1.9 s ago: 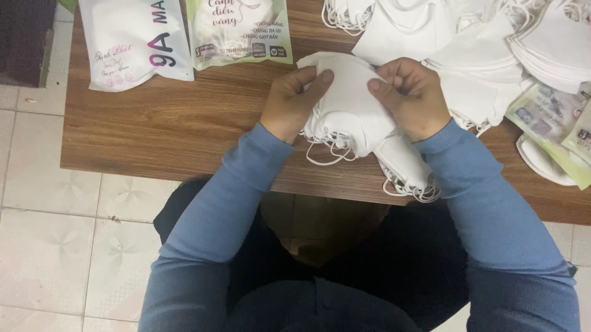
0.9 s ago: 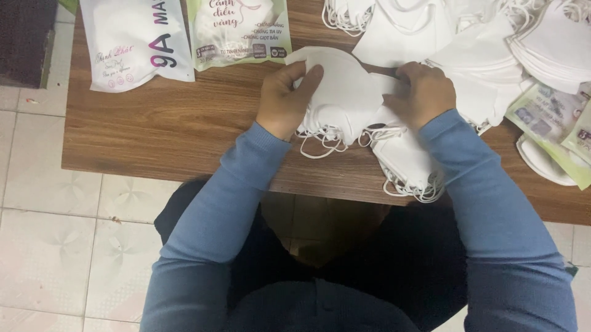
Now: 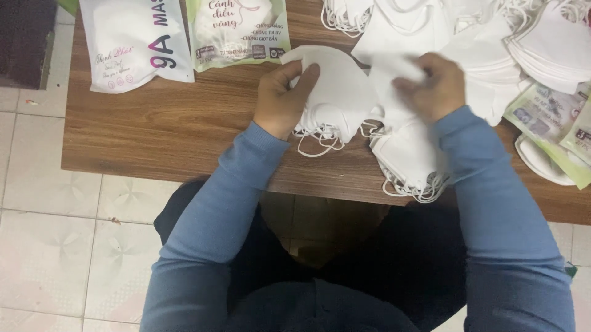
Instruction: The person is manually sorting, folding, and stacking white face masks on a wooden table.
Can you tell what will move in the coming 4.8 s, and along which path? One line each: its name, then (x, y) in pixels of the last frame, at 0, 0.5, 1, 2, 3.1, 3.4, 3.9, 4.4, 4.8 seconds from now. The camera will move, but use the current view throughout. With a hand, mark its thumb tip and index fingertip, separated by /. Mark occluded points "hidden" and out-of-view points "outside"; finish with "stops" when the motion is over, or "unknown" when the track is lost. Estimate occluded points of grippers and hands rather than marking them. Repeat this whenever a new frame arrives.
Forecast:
stack of white face masks: (332, 92) (327, 91) (342, 110) (344, 107) (334, 110) (349, 117) (345, 109) (345, 108) (350, 106)
stack of white face masks: (406, 159) (406, 159) (406, 159) (406, 159) (406, 159) (406, 159) (406, 159) (415, 156) (472, 96)
white face mask: (395, 90) (379, 102) (358, 107) hidden hidden hidden hidden hidden hidden
white face mask: hidden hidden hidden (389, 89) (404, 89) (362, 114) hidden hidden hidden
left hand: (314, 70)/(315, 65) (318, 73)/(318, 68) (334, 78)/(338, 76) (324, 84)/(329, 73) (323, 84)/(339, 77) (335, 77)/(342, 72) (326, 82)/(330, 77) (323, 78)/(328, 76) (330, 76)/(332, 72)
right hand: (399, 83)/(409, 63) (393, 96)/(388, 79) (362, 98)/(368, 97) (391, 91)/(404, 77) (417, 77)/(428, 63) (366, 106)/(374, 103) (412, 135)/(413, 93) (411, 140)/(412, 120) (485, 83)/(509, 54)

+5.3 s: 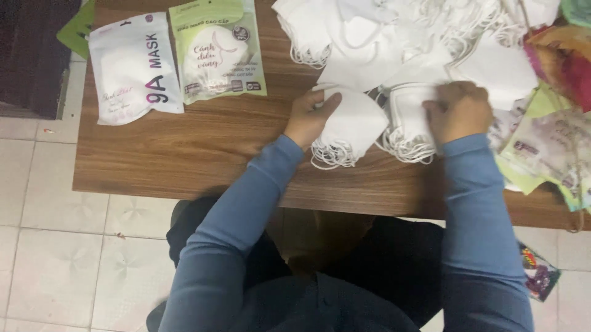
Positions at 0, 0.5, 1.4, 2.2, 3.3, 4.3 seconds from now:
stack of white face masks: (349, 124) (345, 122) hidden hidden (360, 103) (360, 103)
stack of white face masks: (413, 118) (404, 128) hidden (458, 105) stops
thin stack of white face masks: hidden hidden (338, 113) (346, 125) (350, 140) (290, 83)
white face mask: hidden hidden (385, 115) (367, 121) hidden hidden
left hand: (337, 100)/(340, 96) (334, 90)/(326, 86) (336, 89)/(341, 87) (321, 93)/(330, 97) (334, 113)/(344, 109) (267, 68)/(273, 55)
right hand: (430, 105)/(439, 89) (416, 115)/(430, 107) (412, 93)/(412, 88) (398, 118)/(386, 102) (363, 128)/(362, 127) (365, 112)/(382, 74)

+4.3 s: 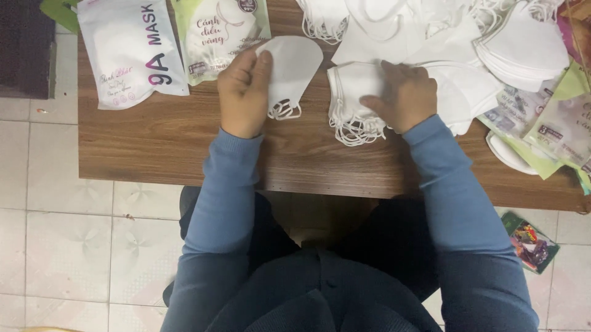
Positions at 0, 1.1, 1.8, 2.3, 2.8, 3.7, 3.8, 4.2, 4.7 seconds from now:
thin stack of white face masks: (290, 72) (300, 83) (300, 80) (330, 116) (336, 118) (310, 84) (305, 83) (306, 86) (299, 82)
white face mask: hidden (362, 87) (371, 81) (342, 114) hidden hidden hidden hidden hidden
white face mask: hidden hidden hidden hidden hidden hidden hidden (358, 90) (373, 95)
left hand: (267, 57)/(272, 43) (283, 67)/(289, 57) (286, 68)/(291, 56) (315, 84)/(326, 86) (325, 92)/(335, 99) (295, 80)/(305, 61) (295, 74)/(299, 60) stops
right hand: (365, 99)/(383, 60) (383, 93)/(388, 64) (386, 86)/(390, 69) (352, 119)/(352, 111) (347, 119)/(349, 109) (364, 98)/(377, 69) (361, 98)/(375, 65) (359, 104)/(370, 70) (376, 96)/(389, 75)

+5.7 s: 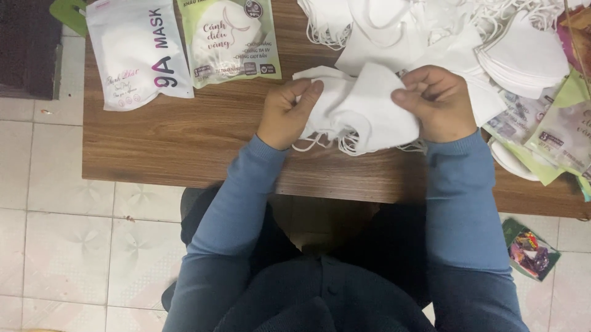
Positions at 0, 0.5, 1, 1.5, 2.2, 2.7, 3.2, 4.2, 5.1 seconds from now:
thin stack of white face masks: (323, 101) (336, 120) (320, 96) (317, 92) (325, 101) (336, 111) (319, 90) (316, 82) (333, 114)
white face mask: (379, 109) (356, 128) hidden hidden hidden hidden hidden hidden hidden
white face mask: hidden hidden hidden (364, 104) (351, 112) (347, 115) hidden hidden hidden
white face mask: hidden hidden hidden hidden hidden hidden (364, 100) (376, 110) (351, 124)
left hand: (314, 81)/(325, 94) (332, 96)/(338, 103) (306, 79)/(313, 78) (303, 76)/(308, 74) (317, 83)/(322, 84) (323, 88)/(327, 89) (300, 72)/(307, 70) (293, 72)/(287, 61) (328, 92)/(335, 94)
right hand: (395, 95)/(403, 85) (360, 108)/(365, 102) (369, 106)/(383, 80) (379, 93)/(384, 81) (368, 101)/(370, 100) (361, 104)/(364, 103) (369, 95)/(377, 77) (393, 96)/(396, 86) (363, 105)/(367, 105)

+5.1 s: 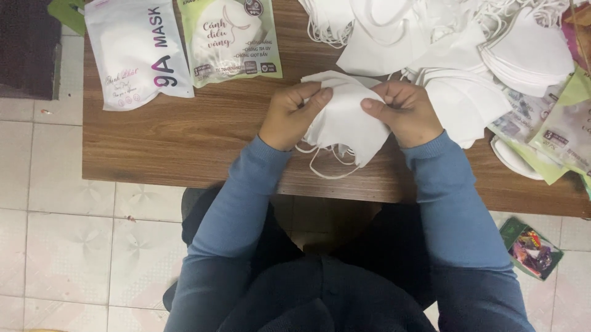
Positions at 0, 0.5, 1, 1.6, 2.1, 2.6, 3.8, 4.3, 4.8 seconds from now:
thin stack of white face masks: (332, 113) (342, 120) (306, 78) (306, 81) (313, 90) (334, 111) (313, 83) (316, 91) (336, 112)
white face mask: hidden hidden hidden (360, 99) (363, 112) (351, 118) hidden hidden hidden
white face mask: hidden hidden hidden hidden hidden hidden (363, 100) (362, 107) (347, 117)
left hand: (327, 90)/(334, 92) (342, 109)/(339, 96) (293, 68)/(290, 60) (293, 69)/(290, 62) (305, 78)/(307, 69) (325, 90)/(329, 88) (295, 72)/(291, 64) (309, 78)/(311, 71) (330, 92)/(330, 87)
right hand: (362, 103)/(366, 103) (357, 103)/(361, 103) (369, 103)/(382, 72) (372, 106)/(380, 81) (381, 99)/(380, 89) (363, 104)/(368, 99) (376, 101)/(379, 89) (381, 93)/(385, 88) (360, 103)/(363, 100)

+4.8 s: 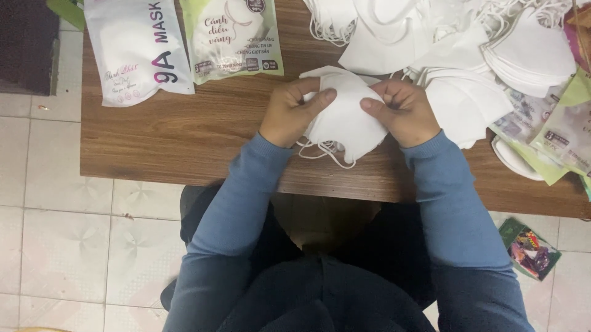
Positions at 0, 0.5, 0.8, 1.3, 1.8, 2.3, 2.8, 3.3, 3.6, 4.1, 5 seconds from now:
thin stack of white face masks: (338, 111) (322, 87) (321, 87) (320, 86) (316, 83) (312, 80) (326, 95) (337, 101) (310, 76) (312, 80) (338, 103)
white face mask: hidden hidden hidden (364, 98) (364, 101) (374, 88) (352, 104) (343, 105) hidden hidden hidden
white face mask: hidden hidden hidden hidden hidden hidden hidden hidden (360, 100) (364, 97) (349, 107)
left hand: (332, 91)/(332, 86) (304, 70)/(306, 63) (304, 75)/(301, 65) (301, 70)/(304, 64) (296, 66)/(298, 60) (296, 70)/(294, 59) (316, 78)/(317, 72) (323, 82)/(323, 76) (295, 69)/(288, 55) (293, 70)/(291, 59) (329, 87)/(327, 79)
right hand: (362, 102)/(365, 99) (365, 107)/(375, 79) (365, 111)/(374, 77) (362, 111)/(375, 81) (369, 102)/(379, 84) (389, 83)/(396, 67) (366, 97)/(375, 91) (356, 99)/(365, 91) (370, 109)/(374, 71) (381, 94)/(388, 80) (364, 95)/(370, 94)

